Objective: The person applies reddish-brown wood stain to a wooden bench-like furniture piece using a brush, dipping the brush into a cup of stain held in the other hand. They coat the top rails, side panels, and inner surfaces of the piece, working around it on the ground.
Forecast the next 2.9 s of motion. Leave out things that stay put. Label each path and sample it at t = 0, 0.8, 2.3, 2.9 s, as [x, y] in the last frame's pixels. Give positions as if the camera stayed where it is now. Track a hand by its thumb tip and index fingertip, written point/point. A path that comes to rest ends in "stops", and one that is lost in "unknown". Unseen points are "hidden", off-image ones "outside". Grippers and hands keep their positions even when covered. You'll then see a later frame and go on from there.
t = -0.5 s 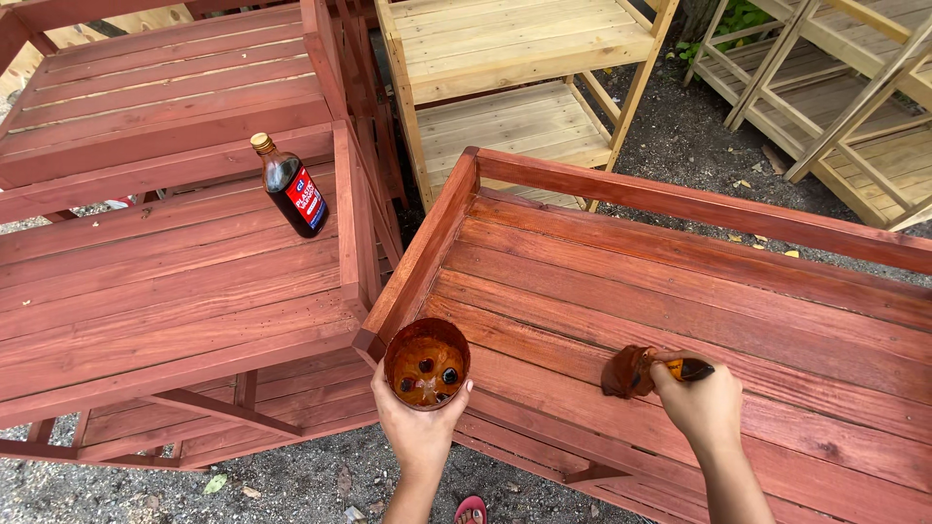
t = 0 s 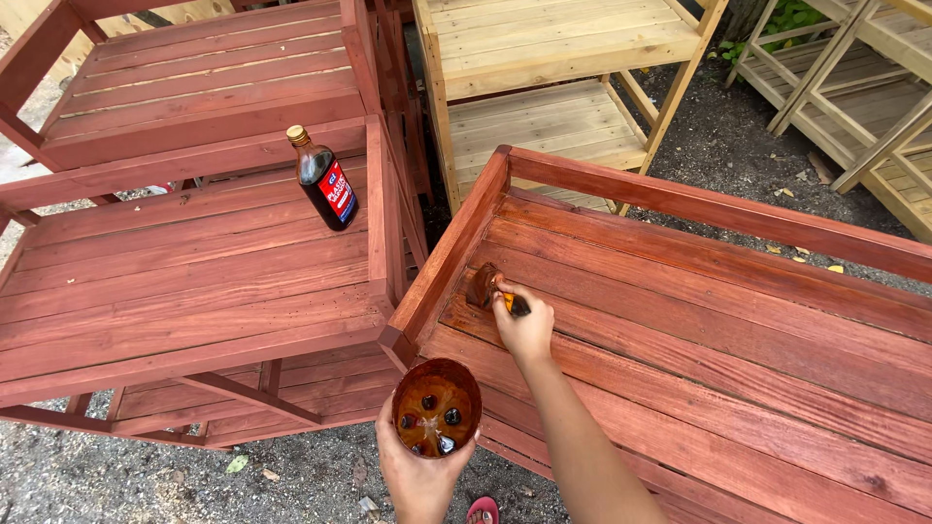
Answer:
plastic cup of wood stain: [435, 409] [417, 384] [633, 382] [597, 349]
paintbrush with yellow and black handle: [497, 294] [500, 311] [863, 471] [697, 385]
left hand: [474, 432]/[397, 393] [459, 404]/[388, 372] [663, 429]/[611, 353] [621, 392]/[572, 317]
right hand: [498, 294]/[501, 282] [503, 308]/[503, 303] [832, 473]/[832, 465] [697, 383]/[701, 370]

